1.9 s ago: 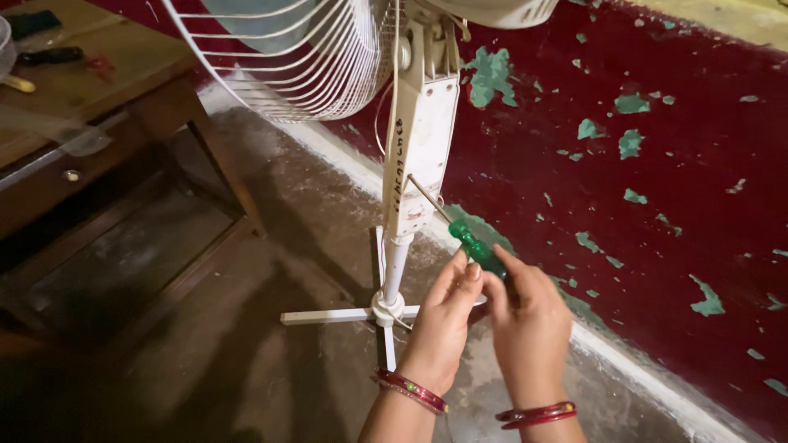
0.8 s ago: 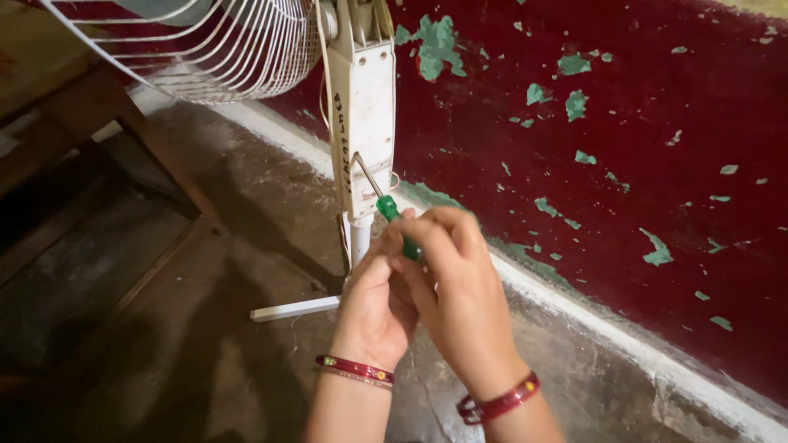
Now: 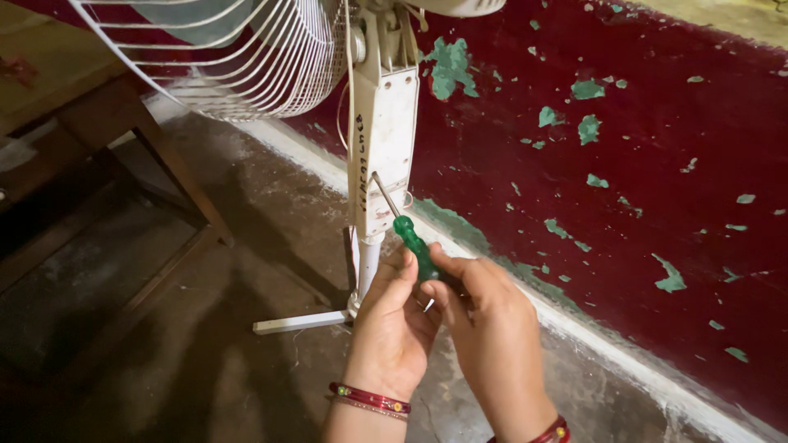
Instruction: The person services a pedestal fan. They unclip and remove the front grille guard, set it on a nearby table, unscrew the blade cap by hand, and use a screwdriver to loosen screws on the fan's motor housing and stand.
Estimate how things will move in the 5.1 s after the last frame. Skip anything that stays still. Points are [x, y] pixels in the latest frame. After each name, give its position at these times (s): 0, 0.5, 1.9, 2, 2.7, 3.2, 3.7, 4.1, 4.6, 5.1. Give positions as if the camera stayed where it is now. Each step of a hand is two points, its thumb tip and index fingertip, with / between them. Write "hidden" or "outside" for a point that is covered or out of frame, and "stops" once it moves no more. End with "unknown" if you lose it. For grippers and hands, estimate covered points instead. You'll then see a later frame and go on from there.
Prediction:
green-handled screwdriver: [405, 229] [407, 227] [421, 231] [419, 232] [417, 232] [422, 231] stops
left hand: [406, 256]/[417, 243] [404, 254]/[428, 238] [436, 264]/[435, 241] [434, 263]/[432, 242] [427, 256]/[447, 252] [434, 259]/[449, 256] [434, 262]/[449, 253] [426, 255]/[450, 247] [435, 262]/[447, 256] [439, 260]/[449, 247]
right hand: [433, 287]/[438, 250] [430, 282]/[438, 251] [457, 267]/[469, 275] [453, 274]/[469, 264] [447, 287]/[468, 263] [464, 272]/[480, 286] [462, 269]/[472, 261] [450, 284]/[472, 261] [452, 290]/[482, 267] [460, 276]/[482, 270]

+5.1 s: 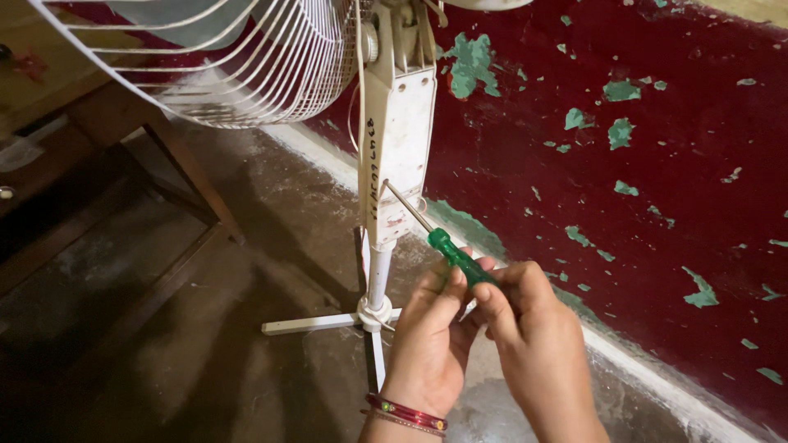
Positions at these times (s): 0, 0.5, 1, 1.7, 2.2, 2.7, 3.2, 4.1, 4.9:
left hand: [456, 271]/[466, 256] [443, 271]/[461, 258] [433, 268]/[458, 256] [435, 269]/[467, 254] [439, 269]/[464, 253] [446, 268]/[457, 261] [446, 268]/[461, 257] [440, 264]/[453, 257] [448, 267]/[456, 249]
right hand: [478, 288]/[501, 282] [473, 289]/[490, 298] [467, 298]/[492, 287] [463, 295]/[487, 291] [467, 300]/[492, 282] [461, 312]/[490, 288] [464, 303]/[493, 267] [467, 289]/[483, 306] [473, 293]/[486, 271]

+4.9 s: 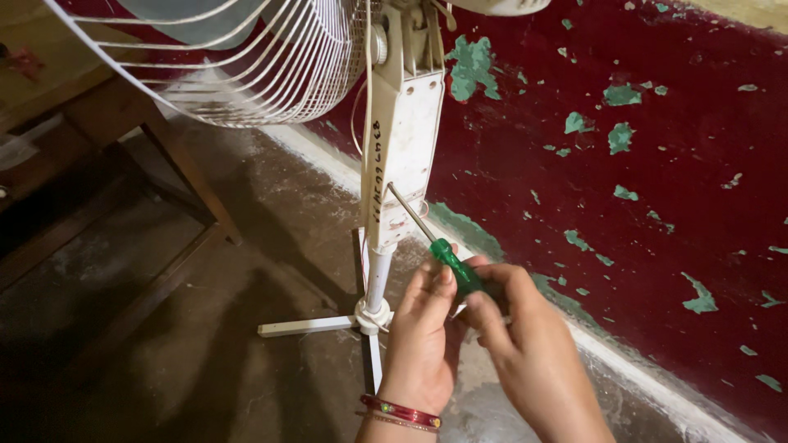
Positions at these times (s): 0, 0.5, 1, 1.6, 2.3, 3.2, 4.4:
green-handled screwdriver: [442, 251] [484, 238] [484, 229] [482, 223] [468, 221] [469, 223] [479, 222]
left hand: [446, 271]/[454, 252] [488, 270]/[508, 244] [496, 253]/[508, 242] [496, 241]/[504, 222] [489, 244]/[505, 240] [483, 238]/[504, 241] [498, 243]/[511, 235]
right hand: [471, 297]/[484, 275] [524, 282]/[534, 246] [515, 273]/[529, 239] [512, 263]/[525, 229] [507, 259]/[522, 265] [506, 266]/[529, 261] [533, 258]/[537, 267]

